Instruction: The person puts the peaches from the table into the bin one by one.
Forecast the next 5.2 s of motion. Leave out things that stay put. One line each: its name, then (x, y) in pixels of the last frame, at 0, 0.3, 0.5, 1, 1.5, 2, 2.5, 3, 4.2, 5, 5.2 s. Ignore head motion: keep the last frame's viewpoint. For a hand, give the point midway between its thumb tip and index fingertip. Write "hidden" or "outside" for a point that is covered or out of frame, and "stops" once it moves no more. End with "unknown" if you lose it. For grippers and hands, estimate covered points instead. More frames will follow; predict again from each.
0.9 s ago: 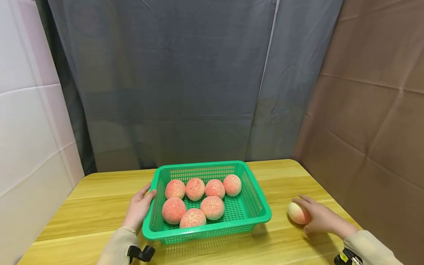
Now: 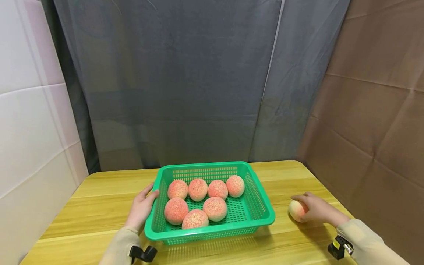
pink and pale yellow peach: (299, 211) (299, 210) (299, 210) (297, 206) (286, 186) (260, 180) (248, 189) (246, 198) (242, 211) stops
left hand: (148, 185) (148, 185) (148, 184) (148, 185) (147, 185) (148, 185) (149, 190) (148, 201) stops
right hand: (285, 208) (284, 208) (284, 208) (283, 204) (271, 182) (247, 177) (234, 187) (232, 196) (227, 212) (224, 210) (224, 210)

